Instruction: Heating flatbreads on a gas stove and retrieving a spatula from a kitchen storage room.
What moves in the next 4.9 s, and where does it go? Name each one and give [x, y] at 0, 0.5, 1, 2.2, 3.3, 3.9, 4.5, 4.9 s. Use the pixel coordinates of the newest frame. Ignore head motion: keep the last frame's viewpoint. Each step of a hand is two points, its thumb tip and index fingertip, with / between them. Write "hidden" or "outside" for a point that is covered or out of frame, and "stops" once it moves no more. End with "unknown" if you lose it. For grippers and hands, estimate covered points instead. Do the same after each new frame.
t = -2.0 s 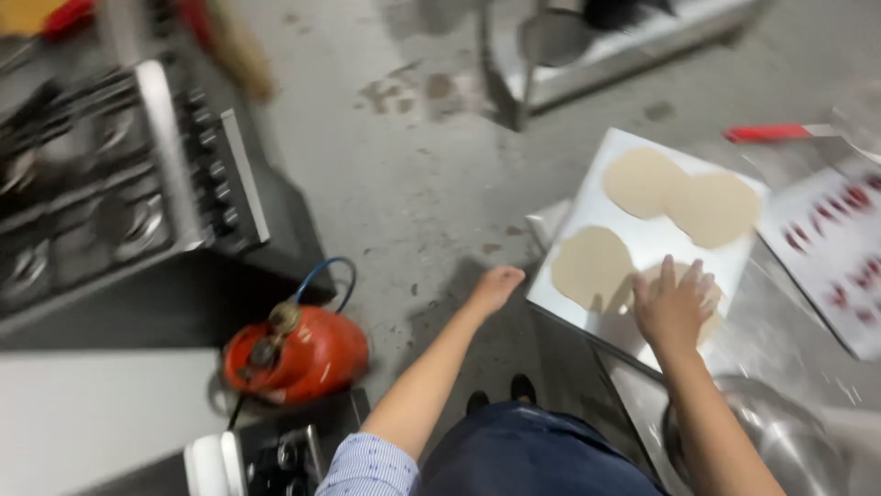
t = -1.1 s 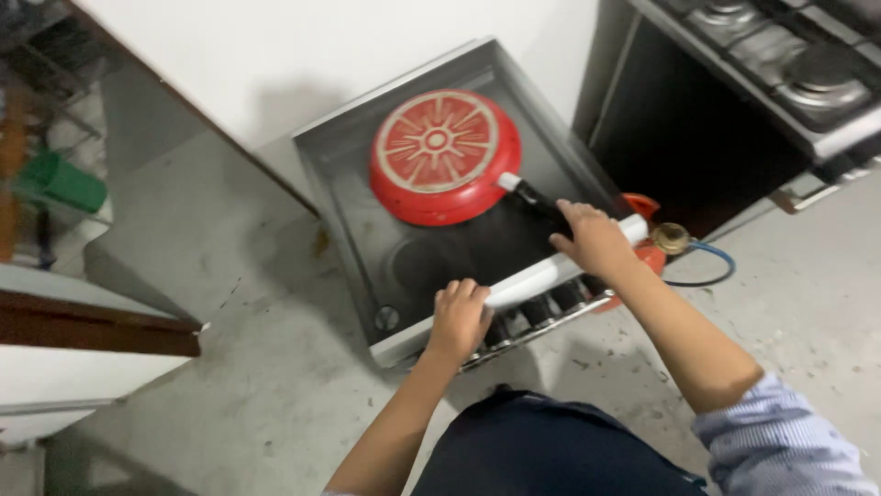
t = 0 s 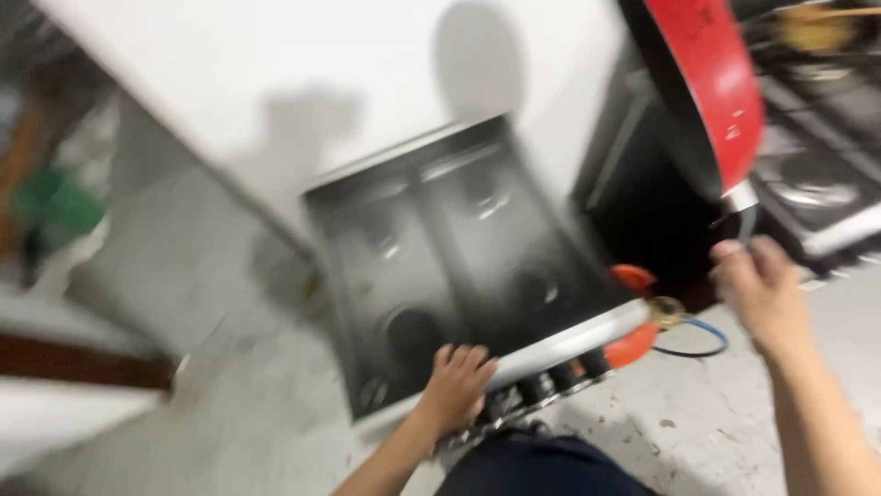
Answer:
red nonstick frying pan: [695, 90] outside outside outside outside [869, 119] [858, 132] [835, 132]
small black frying pan with chopped filling and wooden spoon: [815, 28] [815, 28] [815, 28] [815, 28] [815, 28] [815, 28] [813, 26] [793, 34]
left hand: [477, 394]/[495, 364] [548, 370]/[547, 331] [837, 370]/[823, 342] outside outside outside outside outside
right hand: [730, 244]/[735, 265] [825, 350]/[820, 348] outside outside outside outside outside outside

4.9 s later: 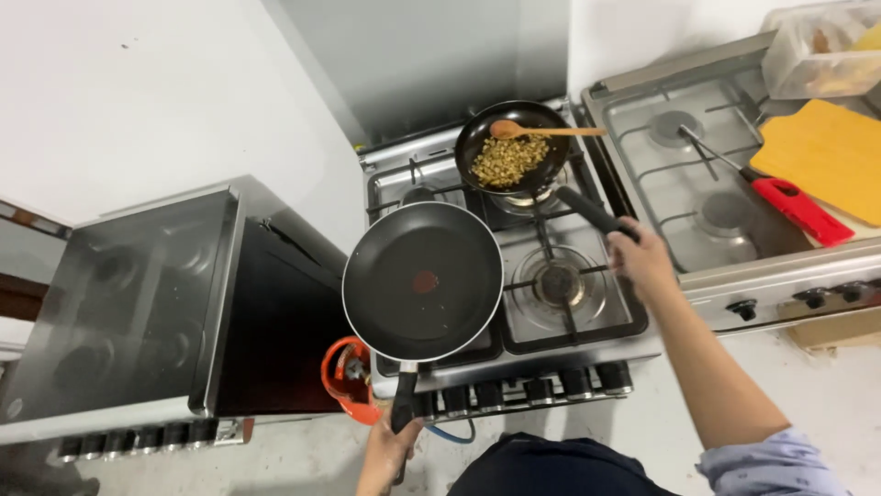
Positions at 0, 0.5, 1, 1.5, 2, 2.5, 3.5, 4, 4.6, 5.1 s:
red nonstick frying pan: [423, 281] [393, 218] [407, 189] [407, 189] [404, 188] [409, 183] [406, 296] stops
small black frying pan with chopped filling and wooden spoon: [512, 149] [532, 153] stops
red long-neck gas lighter: [794, 205] [794, 205] [794, 205] [794, 205] [794, 205] [782, 204] [494, 254] [498, 243] [519, 233] [517, 231]
left hand: [420, 420]/[416, 418] [396, 332]/[391, 334] [409, 293]/[405, 295] [401, 292]/[399, 302] [388, 292]/[386, 306] [385, 266]/[384, 282] [372, 442]/[368, 430] [319, 473]/[350, 463] [506, 454]/[514, 466] [543, 411]/[530, 411]
right hand: [610, 238]/[615, 223] [590, 267]/[601, 254] [597, 259]/[612, 248] [666, 266]/[673, 257] [778, 238]/[804, 219] [775, 231]/[782, 192] [507, 268]/[507, 230] [512, 254]/[520, 230] [529, 249]/[532, 229] [525, 244]/[525, 217]

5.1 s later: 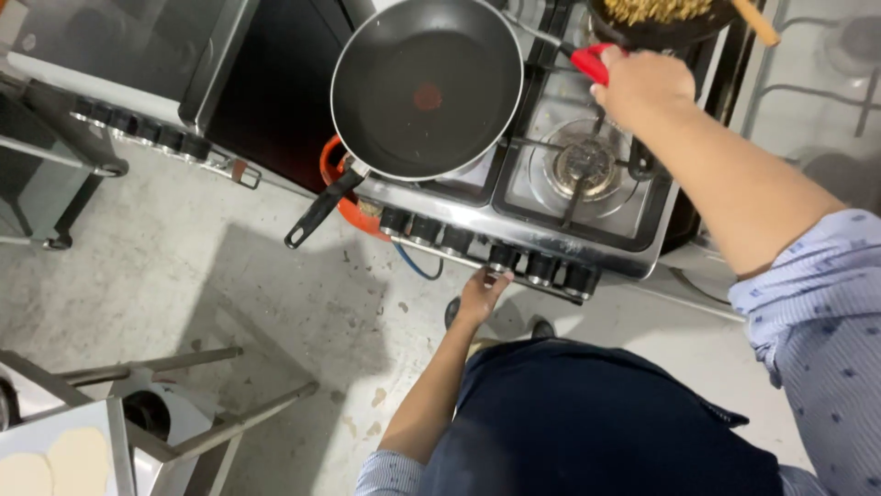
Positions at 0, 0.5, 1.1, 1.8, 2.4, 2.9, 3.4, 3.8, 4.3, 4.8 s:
red nonstick frying pan: [427, 90] [427, 90] [427, 90] [427, 90] [427, 90] [427, 90] [437, 90] [475, 8] outside outside
red long-neck gas lighter: [593, 63] [609, 55] [616, 51] [603, 49] [809, 21] outside outside outside stops
left hand: [510, 277]/[499, 273] [510, 274]/[500, 281] [487, 263]/[521, 282] [489, 263]/[522, 281] [482, 264]/[518, 292] [376, 216]/[372, 214] [371, 193]/[357, 179] [422, 116]/[412, 111] [477, 100]/[472, 112] [388, 214]/[401, 220]
right hand: [592, 92]/[613, 58] [603, 88]/[624, 63] [606, 82]/[622, 58] [603, 76]/[615, 55] [766, 61]/[805, 9] [858, 224]/outside [851, 201]/[852, 216] [767, 263]/[796, 260] [698, 270]/[716, 264] [628, 177]/[672, 143]

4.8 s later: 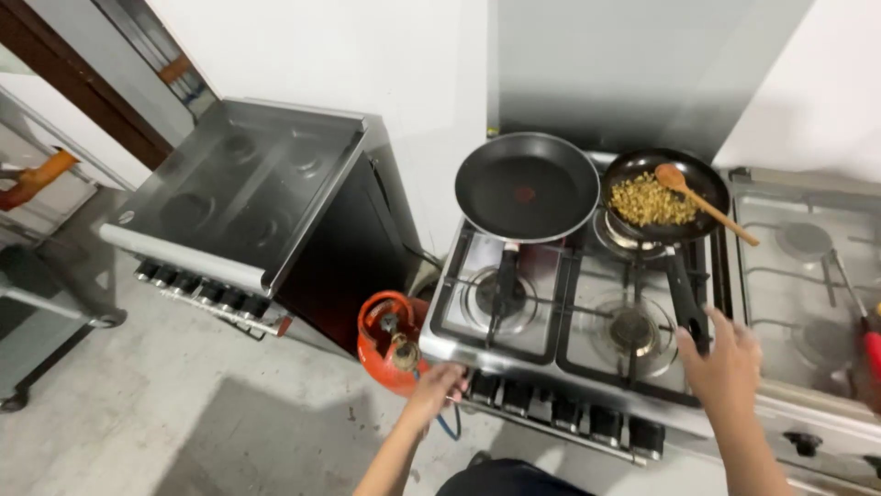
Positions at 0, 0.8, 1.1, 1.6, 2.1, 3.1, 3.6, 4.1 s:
small black frying pan with chopped filling and wooden spoon: [665, 197] [665, 197] [665, 197] [669, 203] [669, 233] [651, 293] stops
left hand: [457, 367]/[466, 373] [515, 425]/[521, 420] [515, 424]/[520, 419] [507, 420]/[513, 416] [496, 409]/[503, 404] [517, 394]/[522, 390] stops
right hand: [679, 335]/[708, 309] [667, 328]/[695, 294] [668, 336]/[695, 304] [676, 303]/[668, 304] [690, 347]/[682, 352] [717, 442]/[693, 441] [702, 446]/[696, 462] [690, 452]/[695, 467]

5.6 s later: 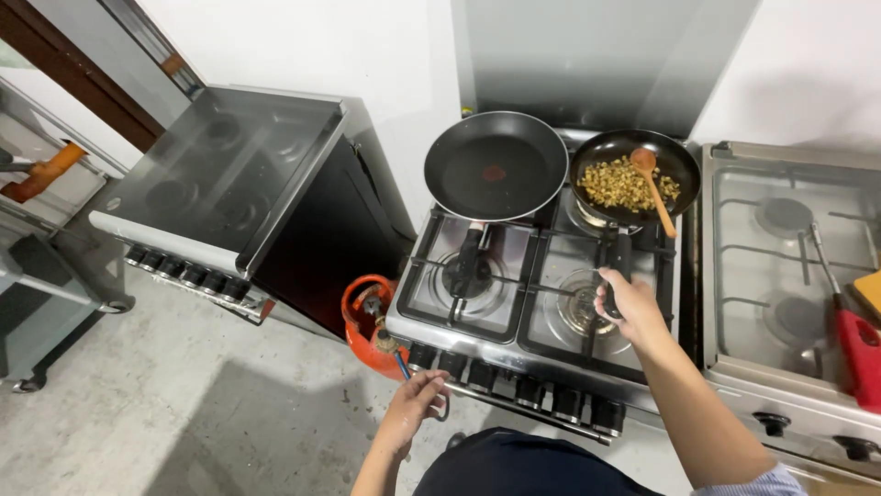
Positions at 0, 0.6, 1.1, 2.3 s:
left hand: [438, 382]/[447, 377] [433, 351]/[444, 348] [385, 297]/[398, 300] [366, 417]/[377, 425]
right hand: [603, 271]/[603, 282] [615, 304]/[612, 310] [643, 337]/[639, 344] outside

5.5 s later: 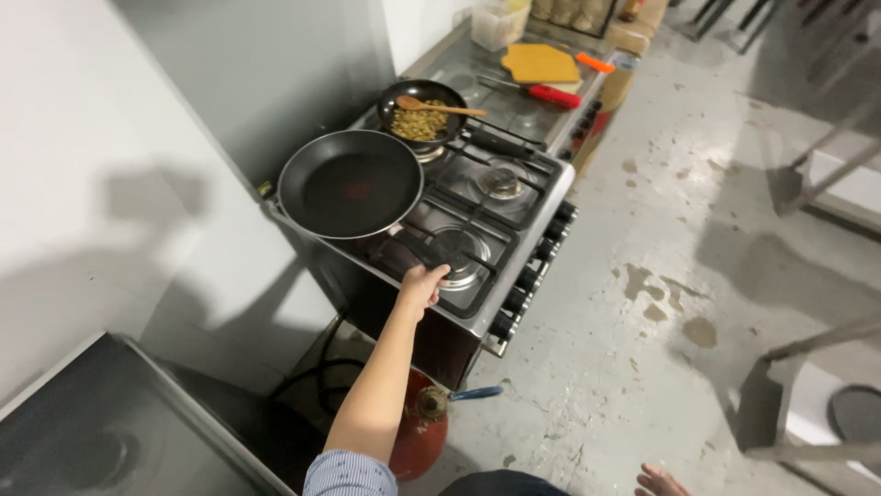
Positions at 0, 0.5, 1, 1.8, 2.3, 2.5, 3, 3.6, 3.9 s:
left hand: [449, 269]/[447, 277] [525, 355]/[525, 358] [563, 392]/[566, 393] outside outside outside outside outside outside
right hand: [658, 462]/[644, 464] [643, 477]/[627, 469] outside outside outside outside outside outside outside

